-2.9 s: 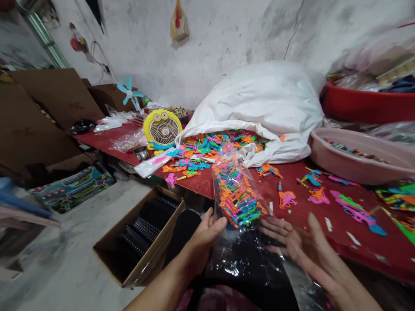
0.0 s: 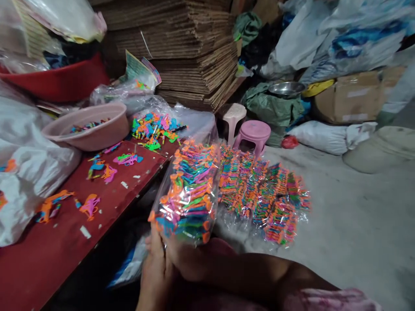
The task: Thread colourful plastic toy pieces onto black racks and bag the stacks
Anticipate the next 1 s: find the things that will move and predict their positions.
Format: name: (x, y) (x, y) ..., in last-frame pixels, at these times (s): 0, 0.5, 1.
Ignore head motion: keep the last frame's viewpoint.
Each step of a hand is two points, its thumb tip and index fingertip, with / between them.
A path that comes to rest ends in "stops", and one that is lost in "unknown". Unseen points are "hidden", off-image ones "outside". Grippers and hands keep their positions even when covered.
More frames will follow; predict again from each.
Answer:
clear bag of stacked colourful toys: (188, 190) (235, 181) (268, 203)
left hand: (176, 244)/(171, 228) (193, 240)/(192, 223) (216, 193)/(215, 187)

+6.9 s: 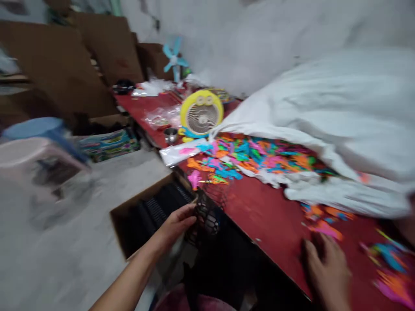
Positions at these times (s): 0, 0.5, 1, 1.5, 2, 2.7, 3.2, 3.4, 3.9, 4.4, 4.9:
black plastic rack: (207, 216) (300, 233) (307, 246) (309, 246) (315, 249) (299, 242) (287, 232) (286, 232) (324, 264) (323, 261) (329, 268)
blue and orange toy gun piece: (389, 255) (389, 255) (389, 255) (380, 257) (358, 245) (290, 199) (296, 201) (298, 202) (298, 217) (290, 213) (301, 214)
orange and pink toy gun piece: (396, 288) (396, 288) (396, 288) (398, 289) outside stops
left hand: (199, 217)/(204, 204) (294, 214)/(299, 218) (292, 234)/(302, 225) (285, 214)/(291, 206) (293, 214)/(304, 209) (286, 213)/(288, 209) (263, 216)/(262, 204) (267, 219)/(264, 213) (278, 228)/(272, 222) (275, 226)/(271, 222) (278, 228)/(272, 223)

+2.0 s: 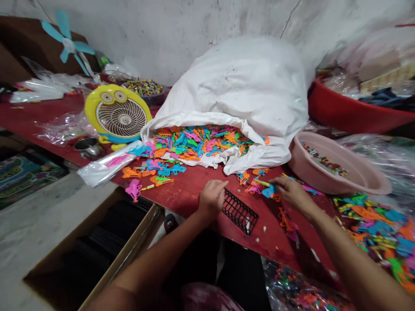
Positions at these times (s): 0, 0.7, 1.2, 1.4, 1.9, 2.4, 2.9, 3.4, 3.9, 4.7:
black plastic rack: (238, 211) (230, 210) (224, 204) (223, 204) (246, 218) (246, 215) (249, 219) (246, 219) (242, 222) (245, 218)
blue and orange toy gun piece: (268, 191) (218, 177) (224, 177) (225, 177) (228, 189) (222, 189) (230, 185) (228, 187) (223, 189) (219, 185)
left hand: (222, 189)/(228, 182) (218, 190)/(220, 185) (206, 199)/(203, 189) (209, 201)/(206, 196) (216, 205)/(212, 201) (214, 204)/(211, 202) (217, 205)/(212, 202) (215, 205)/(212, 203) (215, 199)/(215, 190) (218, 191)/(217, 193)
right hand: (275, 186)/(266, 185) (220, 186)/(219, 181) (217, 182)/(220, 183) (215, 184)/(221, 186) (217, 194)/(223, 201) (213, 194)/(221, 202) (218, 193)/(225, 196) (216, 194)/(222, 198) (215, 196)/(219, 201) (235, 207)/(232, 205)

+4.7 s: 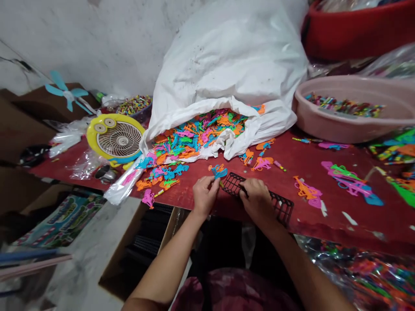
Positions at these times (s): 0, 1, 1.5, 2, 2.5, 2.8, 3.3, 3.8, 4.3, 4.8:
black plastic rack: (256, 197) (259, 196) (257, 196) (258, 195) (257, 195) (258, 196) (258, 194) (247, 182) (241, 183) (235, 186)
blue and orange toy gun piece: (219, 173) (225, 174) (220, 171) (214, 171) (216, 174) (221, 176) (220, 172) (195, 180) (199, 179) (200, 181)
left hand: (219, 179)/(220, 181) (224, 181)/(224, 181) (223, 179)/(222, 183) (217, 180)/(217, 184) (219, 182)/(220, 187) (223, 184)/(222, 189) (220, 181)/(221, 185) (198, 188)/(202, 192) (202, 187)/(206, 191) (204, 190)/(207, 194)
right hand: (243, 190)/(240, 188) (243, 189)/(242, 192) (244, 190)/(243, 192) (243, 190)/(243, 192) (243, 190)/(242, 192) (243, 190)/(242, 192) (237, 194)/(241, 189) (243, 183)/(241, 183) (251, 185)/(253, 178) (237, 201)/(234, 186)

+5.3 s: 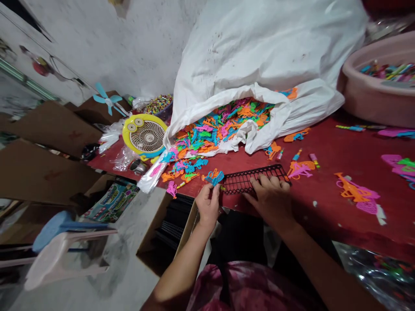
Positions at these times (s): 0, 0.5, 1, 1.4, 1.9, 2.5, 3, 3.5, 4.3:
black plastic rack: (253, 180) (256, 180) (254, 179) (261, 187) (257, 190) (255, 186) (255, 190) (255, 192) (250, 192)
blue and orange toy gun piece: (215, 177) (222, 180) (221, 180) (226, 173) (227, 168) (233, 160) (234, 160) (235, 160) (240, 162)
pink and orange toy gun piece: (300, 168) (300, 168) (300, 168) (319, 209) (311, 225) (311, 225) (311, 225) (266, 233) (305, 157)
orange toy gun piece with blue parts: (274, 150) (274, 150) (274, 150) (274, 150) (272, 148) (295, 144) stops
left hand: (218, 186)/(221, 189) (225, 190)/(225, 189) (227, 191)/(225, 187) (227, 182)/(228, 182) (228, 177)/(228, 179) (232, 170)/(231, 172) (233, 169)/(230, 172) (232, 169)/(230, 171) (238, 171)/(237, 170)
right hand: (246, 192)/(252, 182) (247, 192)/(252, 181) (247, 192)/(251, 181) (256, 203)/(252, 192) (270, 151)/(278, 148) (298, 149)/(304, 137) (296, 228)/(293, 225) (262, 237)/(260, 239) (296, 166)/(293, 168)

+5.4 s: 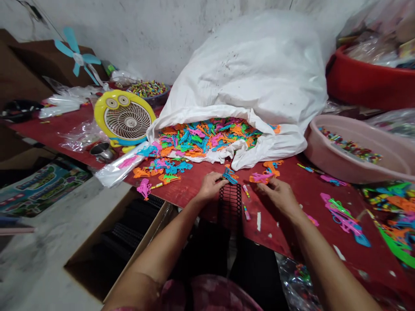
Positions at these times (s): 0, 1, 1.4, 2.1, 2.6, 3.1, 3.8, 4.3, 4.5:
black plastic rack: (230, 206) (230, 204) (229, 207) (229, 204) (244, 192) (240, 183) stops
blue and orange toy gun piece: (230, 176) (229, 178) (229, 177) (229, 178) (218, 177) (223, 189) (228, 187) (230, 186) (227, 185)
pink and orange toy gun piece: hidden (241, 174) (241, 174) (238, 173) (217, 166) (216, 178) (223, 178) stops
orange toy gun piece with blue parts: (272, 170) (272, 170) (272, 170) (272, 170) (272, 169) (276, 175) (254, 185) (253, 190) (253, 190)
left hand: (228, 180)/(227, 183) (228, 181)/(227, 182) (227, 181)/(226, 182) (227, 181)/(224, 184) (219, 186)/(213, 189) (228, 201)/(223, 200) (217, 189)/(215, 174) (217, 184)/(221, 181) (216, 184)/(221, 180)

